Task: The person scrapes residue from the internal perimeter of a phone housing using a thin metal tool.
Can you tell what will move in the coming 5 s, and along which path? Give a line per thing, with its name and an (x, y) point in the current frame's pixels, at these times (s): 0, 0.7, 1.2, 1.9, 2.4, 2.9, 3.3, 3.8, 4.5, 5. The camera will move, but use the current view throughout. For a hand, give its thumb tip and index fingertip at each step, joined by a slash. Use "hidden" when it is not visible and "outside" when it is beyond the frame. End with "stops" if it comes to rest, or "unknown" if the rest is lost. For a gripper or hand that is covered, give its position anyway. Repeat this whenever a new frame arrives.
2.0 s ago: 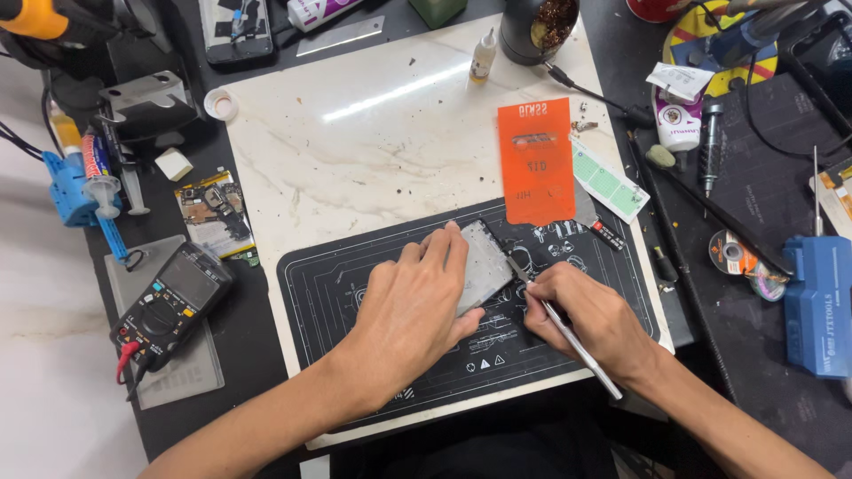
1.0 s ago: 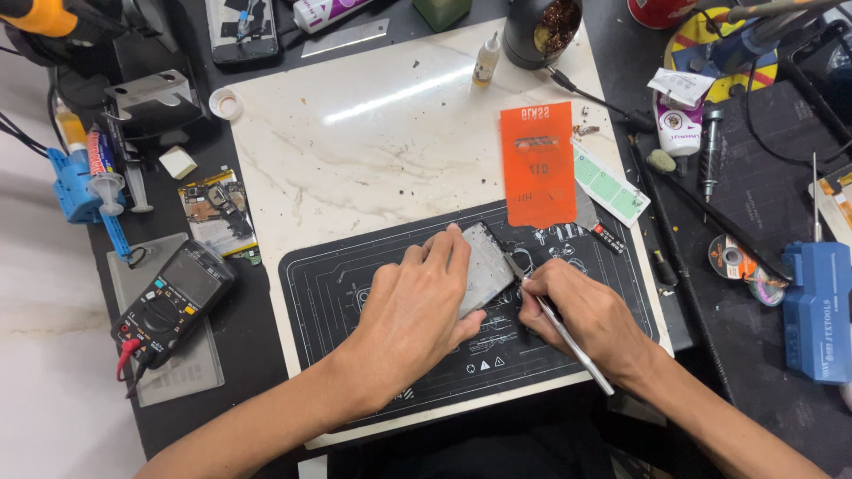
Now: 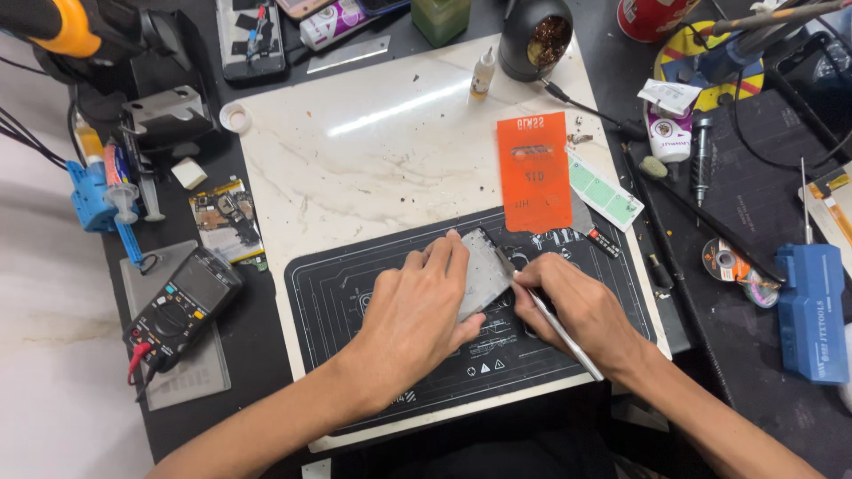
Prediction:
thin metal craft knife: (550, 317) (561, 334) (557, 338) (560, 343) (552, 335) (563, 348) (556, 342) (553, 334) (555, 337) (550, 331)
left hand: (479, 323)/(447, 241) (482, 339)/(451, 258) stops
right hand: (515, 295)/(524, 280) (522, 311)/(531, 296) (521, 314)/(528, 295) (521, 313)/(531, 301) (520, 309)/(529, 294) (523, 322)/(534, 305) (518, 319)/(529, 302) (519, 309)/(528, 296) (520, 312)/(528, 298) (514, 307)/(525, 293)

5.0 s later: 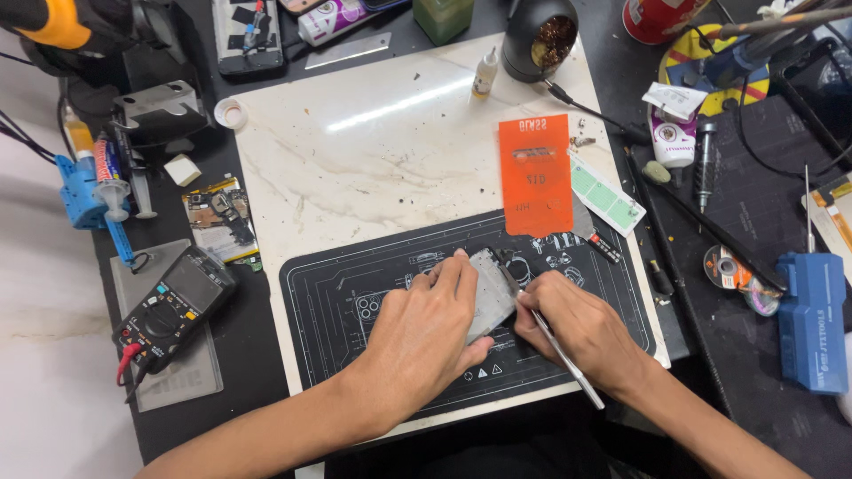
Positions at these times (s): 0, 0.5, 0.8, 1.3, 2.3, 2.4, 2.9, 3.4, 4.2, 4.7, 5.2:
thin metal craft knife: (552, 339) (545, 331) (544, 327) (549, 336) (552, 335) (546, 324) (550, 333) (542, 326) (543, 320) (555, 332) (554, 333)
right hand: (516, 314)/(527, 301) (510, 302)/(528, 298) (507, 302)/(521, 288) (516, 310)/(526, 295) (515, 307)/(527, 293) (511, 301)/(526, 291) (512, 308)/(523, 294) (508, 300)/(523, 292) (508, 295)/(516, 281) (516, 308)/(528, 295) (515, 308)/(530, 297)

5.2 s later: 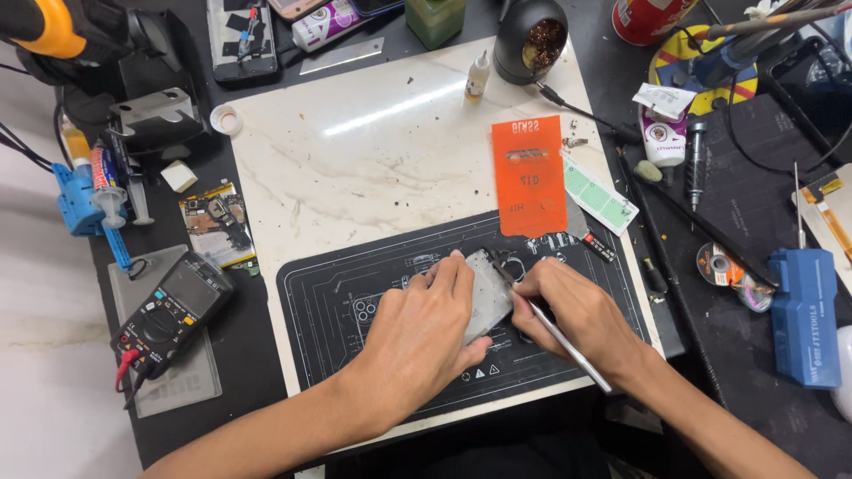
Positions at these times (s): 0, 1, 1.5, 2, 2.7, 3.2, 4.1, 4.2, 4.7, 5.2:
thin metal craft knife: (552, 329) (555, 335) (552, 334) (548, 326) (564, 328) (583, 332) (560, 329) stops
left hand: (484, 349)/(448, 271) (486, 346)/(453, 269) (483, 346)/(451, 269) (483, 346)/(450, 271) (486, 346)/(448, 265) (484, 345)/(448, 264) (496, 358)/(462, 274) (496, 360)/(463, 275) (496, 358)/(460, 272) (486, 364)/(459, 293)
right hand: (514, 304)/(529, 293) (522, 313)/(530, 292) (519, 310)/(529, 292) (517, 312)/(525, 293) (537, 314)/(542, 299) (558, 310)/(547, 289) (525, 310)/(541, 302) (526, 309)/(540, 302) (523, 314)/(538, 302) (521, 315)/(535, 306)

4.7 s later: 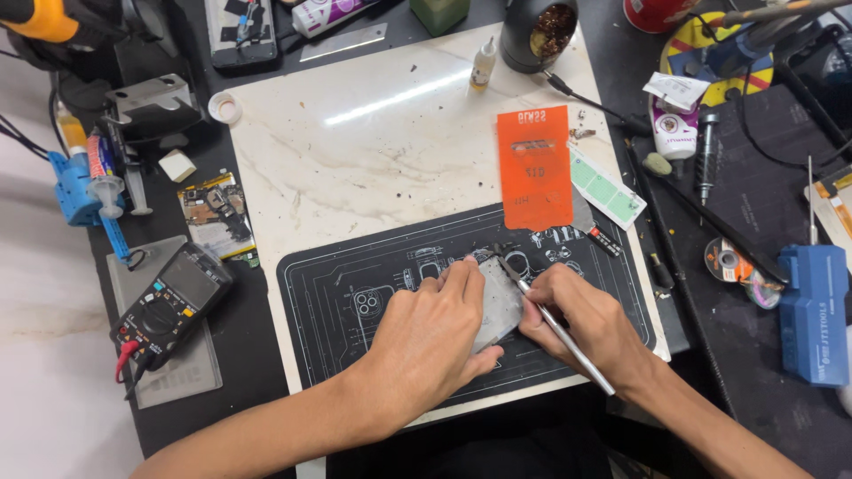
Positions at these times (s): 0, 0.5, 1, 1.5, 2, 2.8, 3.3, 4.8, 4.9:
black and silver phone housing: (493, 306) (492, 308) (467, 302) (488, 308) (489, 306) (475, 304) stops
thin metal craft knife: (556, 326) (556, 330) (554, 323) (577, 329) (569, 328) (576, 326) (576, 326) (563, 329) (563, 329)
left hand: (496, 357)/(460, 271) (485, 364)/(459, 292) (457, 356)/(453, 265) (487, 364)/(455, 290) (479, 360)/(459, 280) (467, 359)/(460, 257) (472, 359)/(459, 259) (456, 350)/(463, 251) (461, 356)/(464, 251)

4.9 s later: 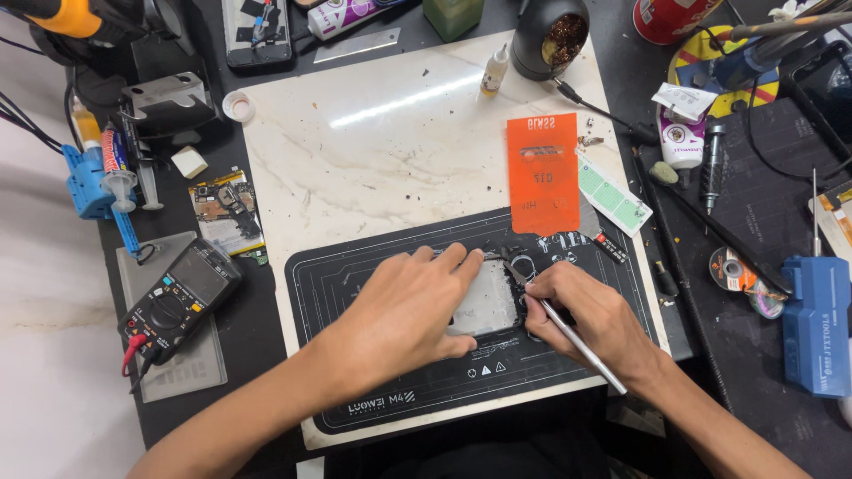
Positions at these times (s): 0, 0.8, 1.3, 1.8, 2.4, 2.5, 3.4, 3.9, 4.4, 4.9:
black and silver phone housing: (478, 302) (488, 303) (491, 307) (487, 306) (490, 307) (487, 304) (464, 293) (494, 299) (510, 207) (447, 243)
thin metal craft knife: (567, 330) (567, 328) (568, 329) (567, 332) (565, 329) (566, 327) (568, 312) (579, 287) (641, 257) (567, 276)
left hand: (465, 355)/(469, 251) (478, 359)/(469, 260) (483, 360)/(469, 261) (481, 360)/(468, 266) (476, 359)/(466, 267) (473, 358)/(468, 258) (443, 343)/(468, 245) (454, 335)/(504, 241) (537, 328)/(422, 208) (489, 327)/(483, 210)
right hand: (526, 305)/(536, 293) (531, 306)/(539, 291) (528, 308)/(537, 293) (527, 310)/(538, 295) (529, 310)/(536, 294) (528, 309)/(537, 292) (526, 307)/(525, 293) (526, 288)/(533, 254) (580, 234)/(564, 239) (526, 263)/(528, 258)

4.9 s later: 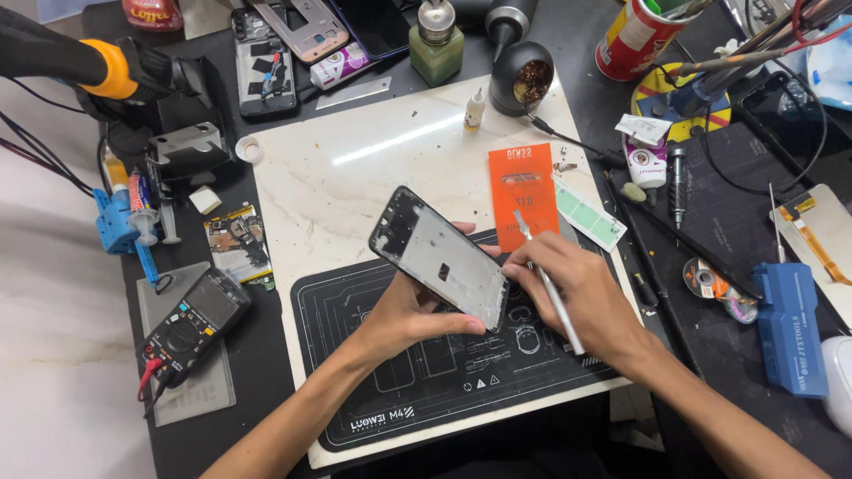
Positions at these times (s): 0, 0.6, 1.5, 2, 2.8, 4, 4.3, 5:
black and silver phone housing: (439, 258) (439, 273) (424, 258) (425, 268) (436, 275) (434, 273) stops
thin metal craft knife: (549, 283) (541, 284) (557, 281) (577, 282) (581, 342) (552, 372) (553, 371) (544, 349)
left hand: (480, 332)/(470, 227) (481, 332)/(469, 244) (465, 305)/(442, 213) (447, 268)/(455, 241) (448, 266)/(451, 270) (451, 273)/(431, 255) (451, 272)/(433, 253) (450, 265)/(425, 233)
right hand: (511, 273)/(513, 268) (514, 269)/(521, 266) (520, 260)/(529, 262) (549, 246)/(536, 258) (541, 313)/(546, 301) (515, 345)/(527, 338) (514, 347)/(526, 337) (513, 336)/(518, 320)

